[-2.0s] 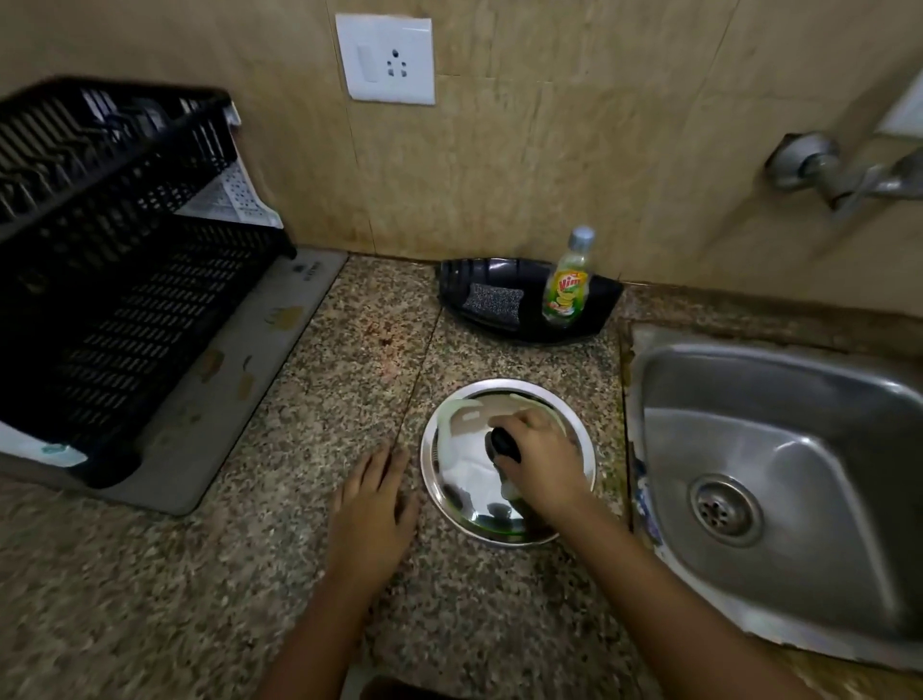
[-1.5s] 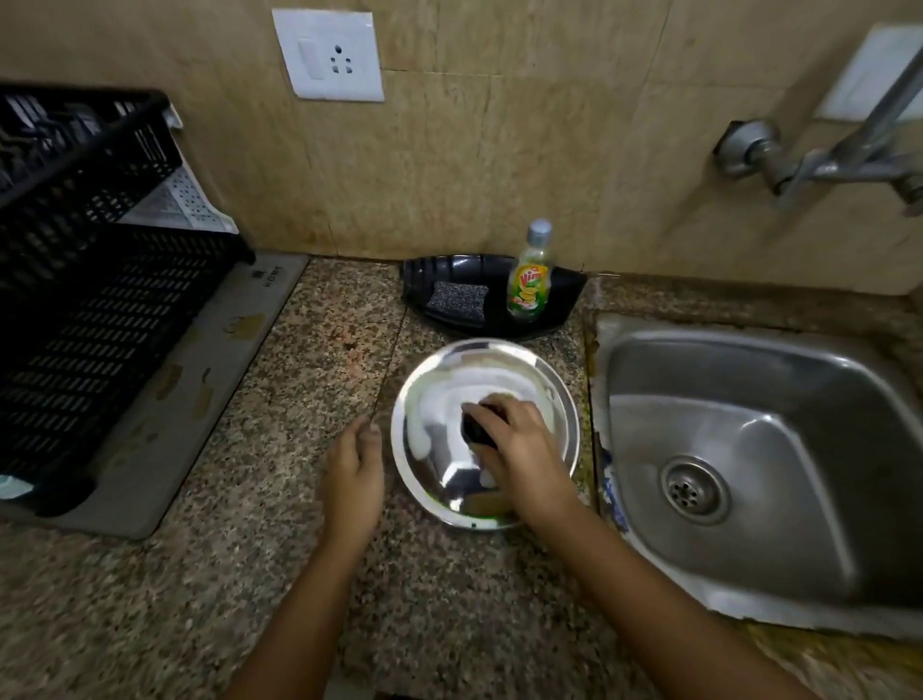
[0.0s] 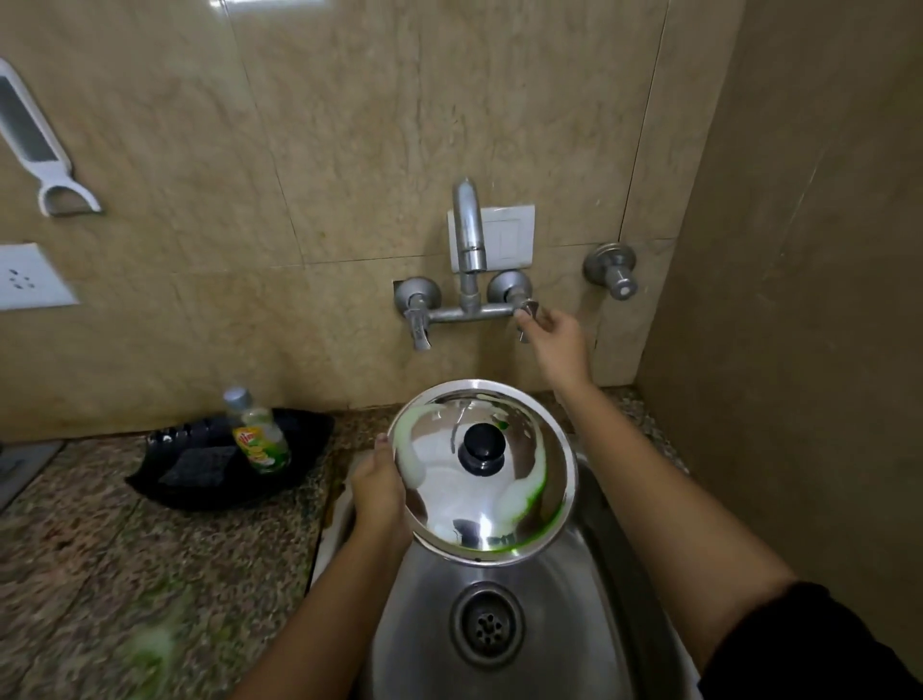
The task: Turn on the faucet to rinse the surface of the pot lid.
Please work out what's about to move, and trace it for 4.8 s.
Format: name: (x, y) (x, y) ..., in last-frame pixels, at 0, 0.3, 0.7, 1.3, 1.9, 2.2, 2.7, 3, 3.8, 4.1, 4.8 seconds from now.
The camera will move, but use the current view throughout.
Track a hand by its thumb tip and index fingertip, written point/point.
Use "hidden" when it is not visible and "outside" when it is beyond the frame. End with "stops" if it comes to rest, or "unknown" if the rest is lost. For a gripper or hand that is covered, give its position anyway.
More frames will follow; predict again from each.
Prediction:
steel pot lid with black knob: (483, 471) (486, 472) (465, 473) (464, 456) (470, 448) (500, 456) (509, 463) (498, 435) (511, 458) (486, 435) (491, 448)
left hand: (384, 433)/(410, 445) (386, 436)/(413, 447) (373, 442)/(399, 453) (371, 435)/(399, 451) (383, 432)/(407, 439) (414, 420)/(443, 427) (432, 406)/(461, 414) (412, 394)/(443, 408) (429, 391)/(458, 410) (408, 385)/(430, 409) (406, 386)/(428, 412)
right hand: (518, 310)/(520, 314) (517, 299)/(514, 334) (503, 426)/(499, 388) (487, 452)/(481, 408) (481, 511)/(452, 473) (457, 490)/(432, 477) (477, 411)/(487, 380) (482, 503)/(454, 461) (484, 426)/(480, 388) (500, 479)/(473, 463) (529, 297)/(518, 319)

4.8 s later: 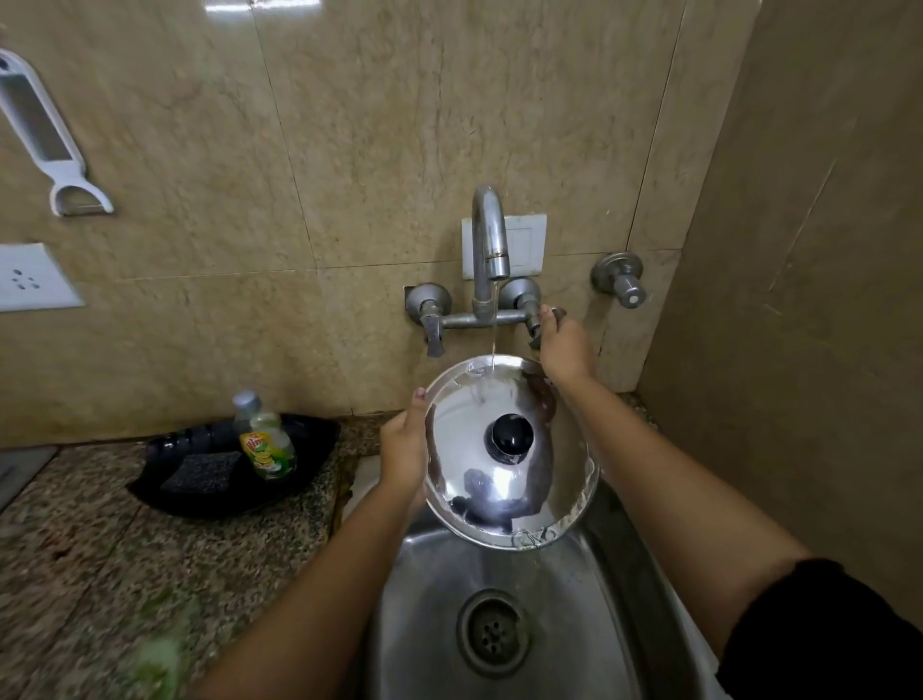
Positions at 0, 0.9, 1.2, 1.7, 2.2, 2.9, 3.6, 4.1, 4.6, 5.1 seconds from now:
steel pot lid with black knob: (509, 452) (513, 460) (507, 442) (504, 480) (462, 446) (487, 482) (483, 543) (485, 491) (490, 474) (495, 487)
left hand: (423, 390)/(444, 416) (428, 399)/(454, 424) (417, 398)/(446, 415) (430, 399)/(450, 419) (375, 421)/(401, 434) (404, 440)/(431, 459) (403, 507)/(426, 517) (411, 457)/(439, 475) (415, 441)/(441, 458) (418, 444)/(445, 466)
right hand: (544, 303)/(533, 325) (478, 398)/(502, 367) (446, 482)/(429, 442) (468, 412)/(448, 398) (538, 504)/(525, 463) (528, 504)/(503, 475) (543, 489)/(533, 500) (492, 549)/(479, 495) (501, 521)/(493, 464) (519, 503)/(516, 449)

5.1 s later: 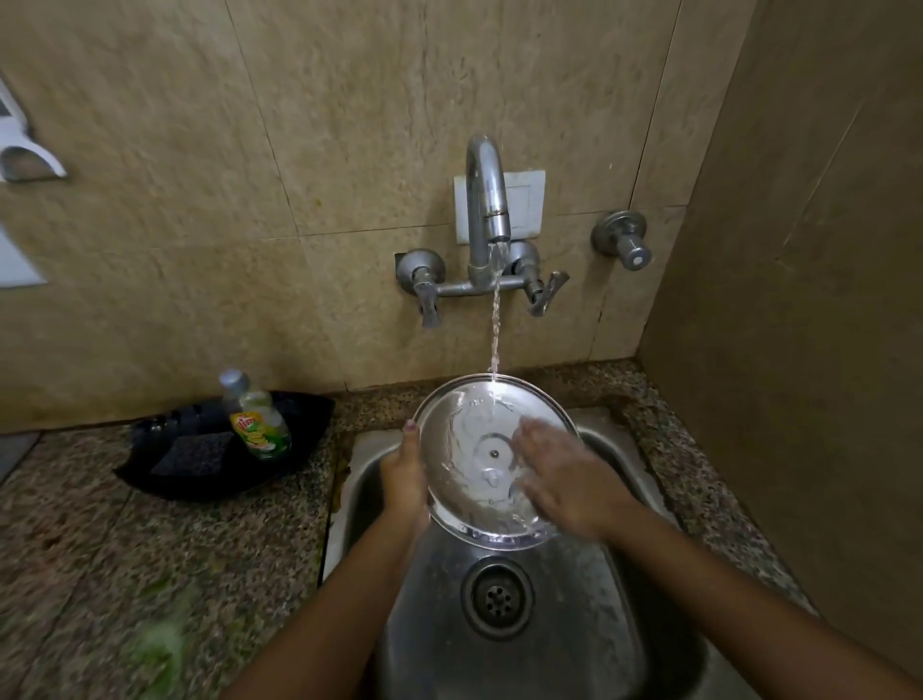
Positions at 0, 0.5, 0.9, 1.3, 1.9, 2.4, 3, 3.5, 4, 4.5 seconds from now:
steel pot lid with black knob: (496, 460) (493, 453) (507, 459) (494, 467) (504, 449) (493, 452) (480, 450) (489, 444) (507, 447) (503, 444)
left hand: (415, 419)/(444, 440) (408, 413)/(437, 433) (465, 418)/(462, 410) (460, 403)/(461, 401) (471, 391)/(470, 389) (475, 396)/(473, 393) (465, 387)/(466, 383) (450, 386)/(452, 385) (426, 377)/(447, 394) (417, 391)/(442, 411)
right hand: (522, 476)/(517, 421) (513, 476)/(504, 418) (444, 363)/(462, 386) (441, 382)/(459, 386) (475, 349)/(507, 369) (447, 368)/(480, 379) (461, 356)/(492, 370) (483, 337)/(512, 359) (464, 350)/(468, 343) (483, 386)/(509, 337)

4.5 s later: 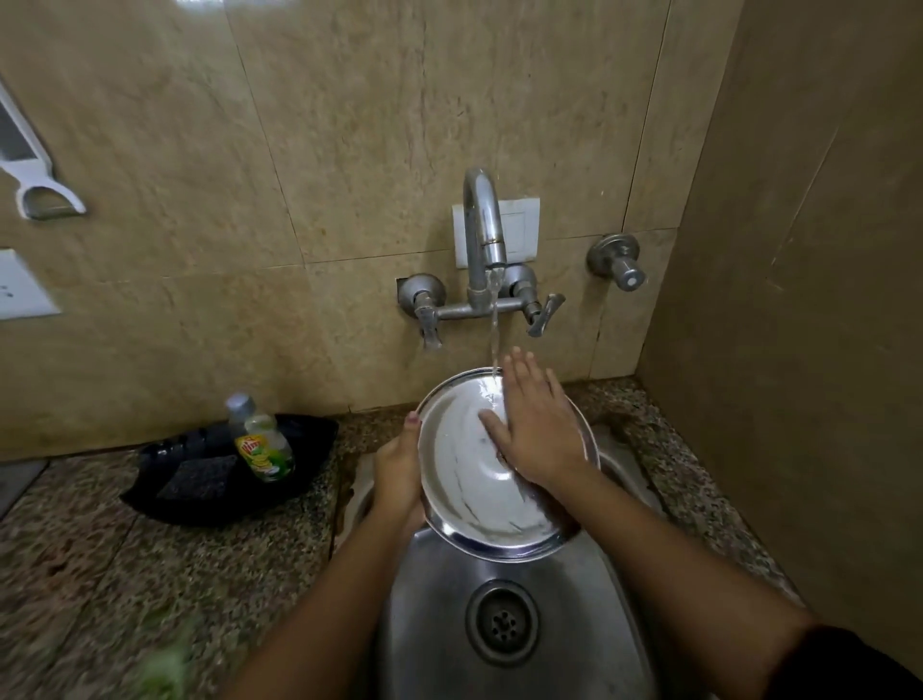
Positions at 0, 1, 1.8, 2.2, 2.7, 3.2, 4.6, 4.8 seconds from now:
steel pot lid with black knob: (505, 463) (487, 457) (497, 475) (492, 460) (496, 466) (489, 473) (505, 479) (504, 482)
left hand: (420, 412)/(445, 431) (403, 411)/(426, 430) (464, 408)/(459, 416) (448, 409)/(445, 417) (456, 407)/(456, 410) (444, 414)/(447, 422) (416, 426)/(454, 440) (428, 418)/(446, 438)
right hand: (484, 406)/(509, 357) (505, 478)/(502, 419) (465, 388)/(460, 384) (511, 368)/(509, 381) (505, 365)/(506, 377) (498, 371)/(510, 390) (560, 412)/(550, 421) (558, 406)/(551, 429)

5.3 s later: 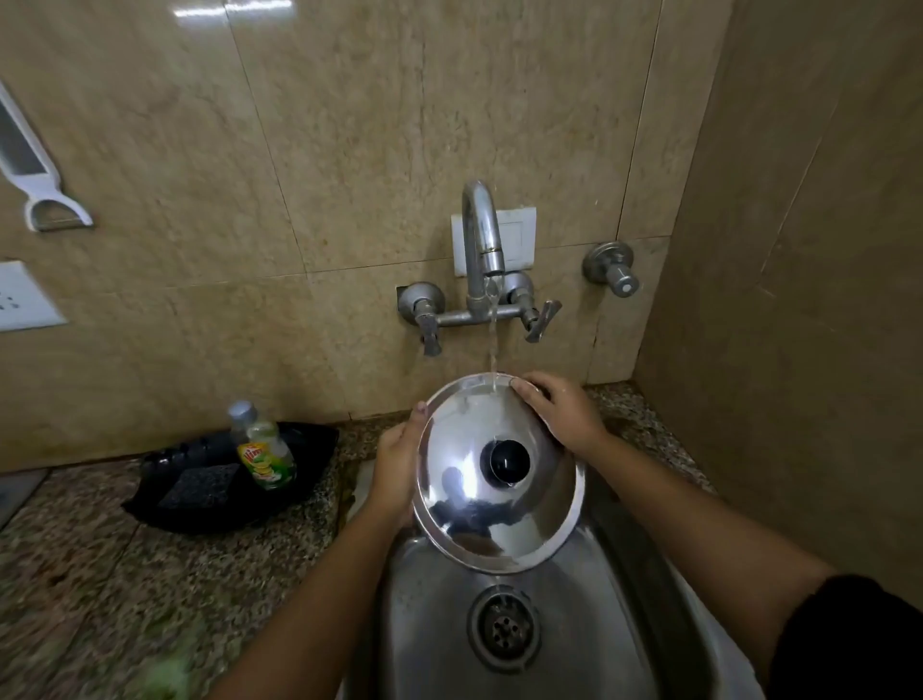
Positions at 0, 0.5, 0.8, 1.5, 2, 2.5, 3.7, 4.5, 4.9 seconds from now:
steel pot lid with black knob: (499, 472) (499, 462) (496, 462) (489, 450) (503, 446) (509, 460) (505, 445) (497, 464) (501, 456)
left hand: (429, 405)/(451, 427) (454, 409)/(458, 424) (437, 409)/(442, 424) (421, 417)/(434, 437) (439, 410)/(453, 420) (455, 402)/(458, 428) (403, 411)/(466, 421) (414, 418)/(444, 432) (417, 405)/(446, 425)
right hand: (515, 379)/(508, 387) (492, 371)/(494, 376) (503, 370)/(514, 390) (502, 477)/(514, 427) (472, 482)/(461, 438) (567, 403)/(559, 377) (538, 407)/(539, 382) (527, 449)/(538, 398) (464, 533)/(455, 459)

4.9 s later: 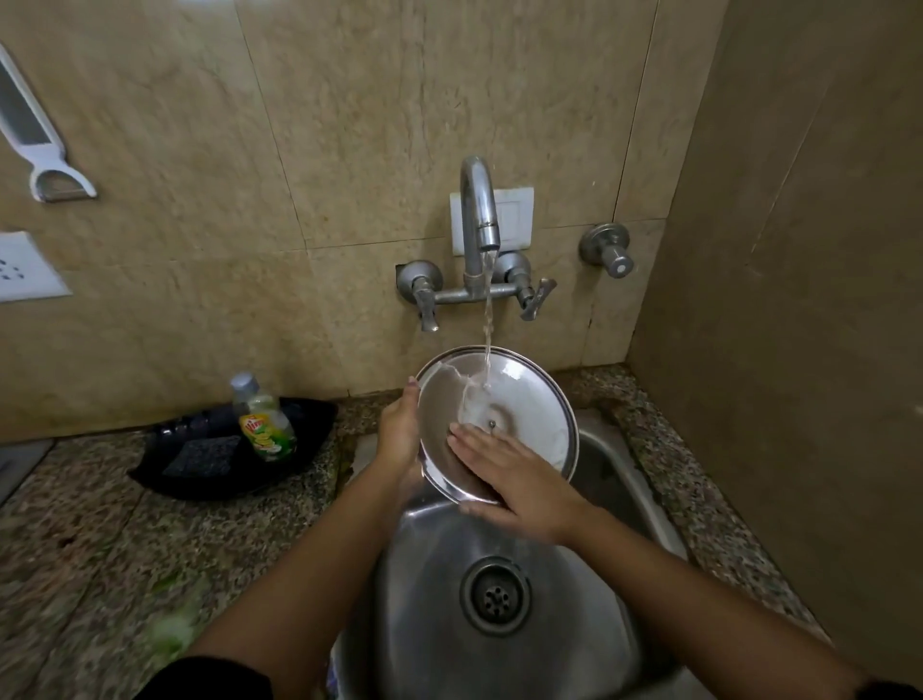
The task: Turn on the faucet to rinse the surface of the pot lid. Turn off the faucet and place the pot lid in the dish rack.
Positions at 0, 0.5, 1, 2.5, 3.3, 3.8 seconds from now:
steel pot lid with black knob: (495, 429) (509, 418) (481, 400) (289, 389) outside outside
left hand: (415, 379)/(442, 399) (429, 400)/(434, 413) (404, 390)/(420, 396) (162, 425)/(190, 413) outside outside
right hand: (458, 498)/(451, 430) (536, 385)/(533, 381) (533, 330)/(539, 321) (374, 358)/(358, 362) outside outside

